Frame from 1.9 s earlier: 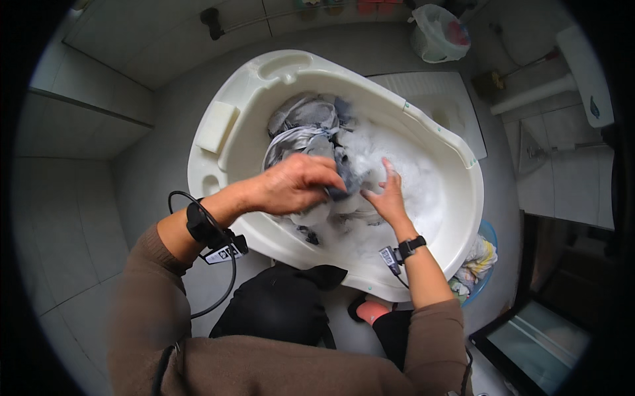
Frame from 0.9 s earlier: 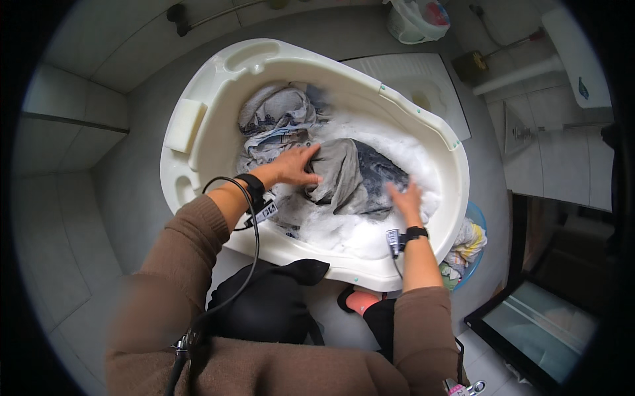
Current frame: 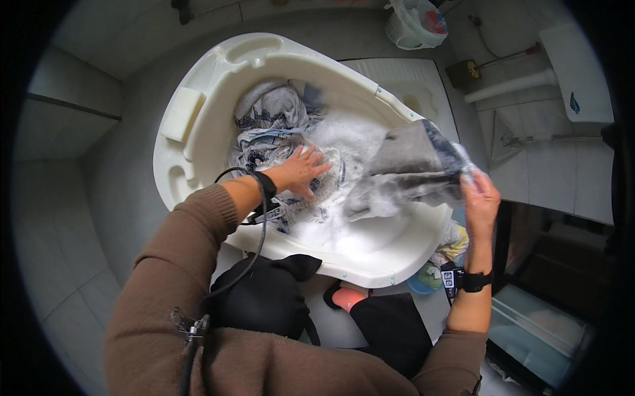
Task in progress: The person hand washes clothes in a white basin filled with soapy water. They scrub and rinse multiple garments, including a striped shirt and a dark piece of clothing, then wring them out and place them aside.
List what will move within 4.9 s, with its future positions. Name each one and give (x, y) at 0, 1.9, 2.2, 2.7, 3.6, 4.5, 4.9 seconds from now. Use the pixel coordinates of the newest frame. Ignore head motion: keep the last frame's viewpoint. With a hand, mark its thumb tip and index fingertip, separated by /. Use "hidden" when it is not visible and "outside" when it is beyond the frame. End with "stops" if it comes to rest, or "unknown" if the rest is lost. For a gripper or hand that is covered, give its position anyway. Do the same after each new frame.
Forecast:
grey and dark blue garment: (407, 170) (327, 171) (345, 173) (407, 170) (346, 160) (295, 147) (305, 155)
left hand: (305, 191)/(329, 163) (316, 173)/(326, 175) (324, 170)/(325, 162) (334, 183)/(348, 137) (258, 125)/(273, 123) (311, 151)/(325, 168) (319, 171)/(328, 175)
right hand: (459, 178)/(463, 169) (329, 152)/(339, 145) (374, 168)/(383, 168) (467, 160)/(471, 150) (430, 182)/(435, 186) (304, 187)/(315, 175) (345, 153)/(351, 157)

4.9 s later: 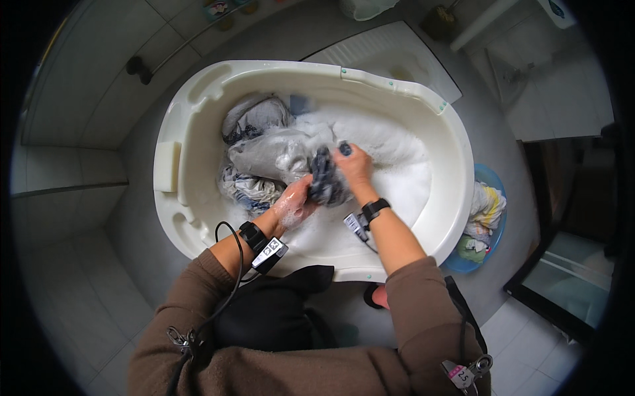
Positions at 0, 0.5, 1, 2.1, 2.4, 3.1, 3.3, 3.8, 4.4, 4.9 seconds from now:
grey and dark blue garment: (298, 163) (292, 160) (310, 170) (323, 171) (307, 162) (323, 168) (321, 166) (295, 167) (317, 153) (311, 172)
left hand: (315, 175)/(326, 176) (297, 156)/(313, 168) (311, 170)/(324, 171) (309, 164)/(321, 168) (299, 164)/(315, 175) (311, 165)/(318, 165) (297, 163)/(299, 176) (291, 164)/(309, 174) (294, 155)/(299, 163) (308, 166)/(319, 168)
right hand: (338, 148)/(348, 149) (313, 181)/(325, 173) (337, 151)/(348, 157) (362, 154)/(374, 157) (345, 173)/(361, 172) (362, 162)/(375, 168) (369, 168)/(393, 169) (278, 178)/(289, 167) (343, 170)/(355, 168) (311, 159)/(322, 156)

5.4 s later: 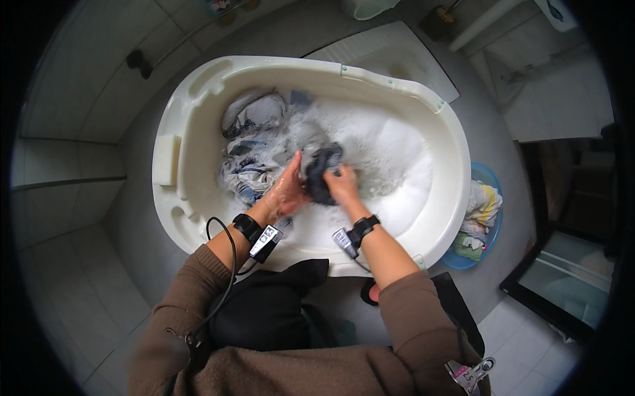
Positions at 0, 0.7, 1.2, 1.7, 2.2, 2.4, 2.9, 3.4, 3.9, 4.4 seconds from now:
grey and dark blue garment: (316, 163) (329, 164) (298, 165) (328, 169) (285, 166) (295, 171) (323, 166) (290, 169) (331, 157) (300, 167)
left hand: (295, 149)/(310, 163) (306, 163)/(302, 159) (292, 146)/(312, 159) (300, 161)/(303, 164) (286, 161)/(304, 166) (294, 167)/(307, 172) (288, 161)/(301, 170) (293, 164)/(307, 169) (302, 158)/(302, 171) (299, 163)/(315, 168)
right hand: (323, 169)/(339, 165) (366, 154)/(379, 162) (283, 194)/(290, 184) (368, 149)/(380, 158) (270, 198)/(282, 185) (291, 161)/(305, 158) (353, 162)/(374, 167) (288, 160)/(300, 164) (357, 170)/(376, 172) (302, 147)/(312, 152)

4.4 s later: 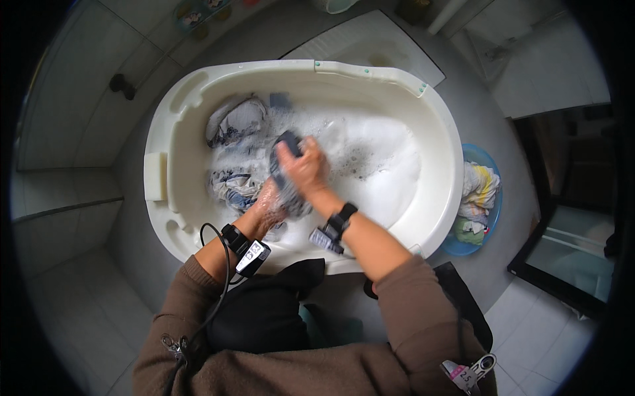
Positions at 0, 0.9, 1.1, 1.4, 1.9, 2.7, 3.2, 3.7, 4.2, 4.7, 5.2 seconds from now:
grey and dark blue garment: (285, 168) (269, 173) (305, 163) (309, 160) (276, 176) (313, 198) (304, 167) (272, 154) (271, 158) (282, 157) (273, 157)
left hand: (284, 164)/(300, 167) (276, 164)/(293, 171) (295, 167)/(303, 167) (277, 160)/(285, 168) (278, 170)/(291, 172) (276, 209)/(286, 204) (286, 176)/(297, 161) (297, 159)/(303, 185) (292, 175)/(301, 175) (285, 162)/(302, 170) (287, 161)/(304, 171)
right hand: (283, 148)/(295, 152) (260, 168)/(274, 169) (318, 138)/(330, 149) (347, 163)/(365, 162) (270, 166)/(282, 167) (345, 166)/(343, 151) (370, 162)/(367, 152) (332, 163)/(348, 158) (283, 167)/(297, 169) (334, 164)/(346, 172) (284, 156)/(296, 158)

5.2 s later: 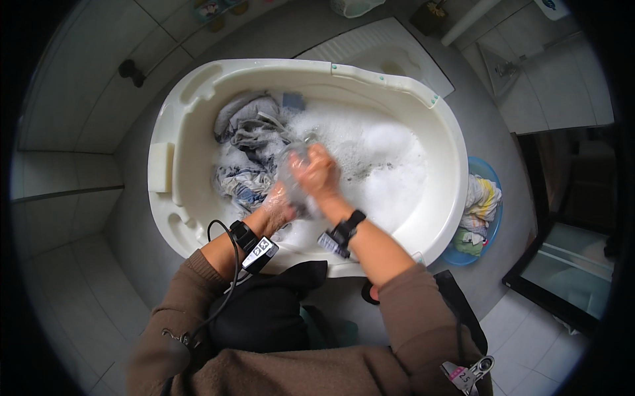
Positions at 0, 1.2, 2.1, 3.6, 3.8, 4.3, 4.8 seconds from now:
grey and dark blue garment: (283, 156) (308, 163) (301, 162) (320, 176) (305, 174) (279, 169) (272, 160)
left hand: (296, 161)/(312, 173) (305, 165)/(316, 171) (311, 171)/(321, 174) (290, 173)/(291, 147) (295, 189)/(294, 160) (303, 164)/(311, 194) (298, 166)/(309, 168)
right hand: (295, 156)/(306, 160) (342, 146)/(355, 155) (325, 143)/(339, 153) (385, 158)/(400, 156) (352, 179)/(371, 168) (338, 178)/(352, 171) (290, 161)/(301, 163)

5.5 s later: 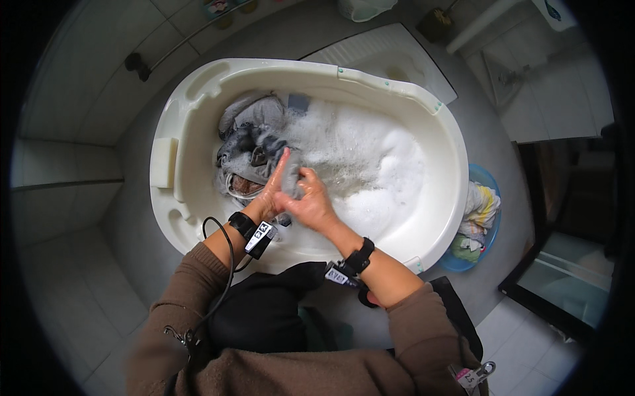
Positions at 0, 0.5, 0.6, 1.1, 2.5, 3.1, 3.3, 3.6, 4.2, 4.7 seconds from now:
grey and dark blue garment: (270, 160) (304, 164) (308, 164) (272, 160) (307, 169) (278, 166) (284, 166) (317, 167) (293, 159) (315, 167)
left hand: (287, 153)/(305, 164) (306, 164)/(314, 167) (294, 162)/(293, 169) (275, 160)/(294, 163) (306, 169)/(310, 176) (281, 154)/(303, 166) (289, 158)/(311, 167) (295, 163)/(305, 168) (289, 171)/(299, 173) (294, 168)/(307, 180)
right hand: (281, 196)/(296, 179) (352, 151)/(360, 166) (370, 156)/(379, 168) (259, 193)/(274, 189) (355, 156)/(372, 156) (271, 197)/(284, 182) (287, 162)/(303, 158) (380, 153)/(393, 157) (275, 180)/(282, 182) (369, 159)/(389, 159)

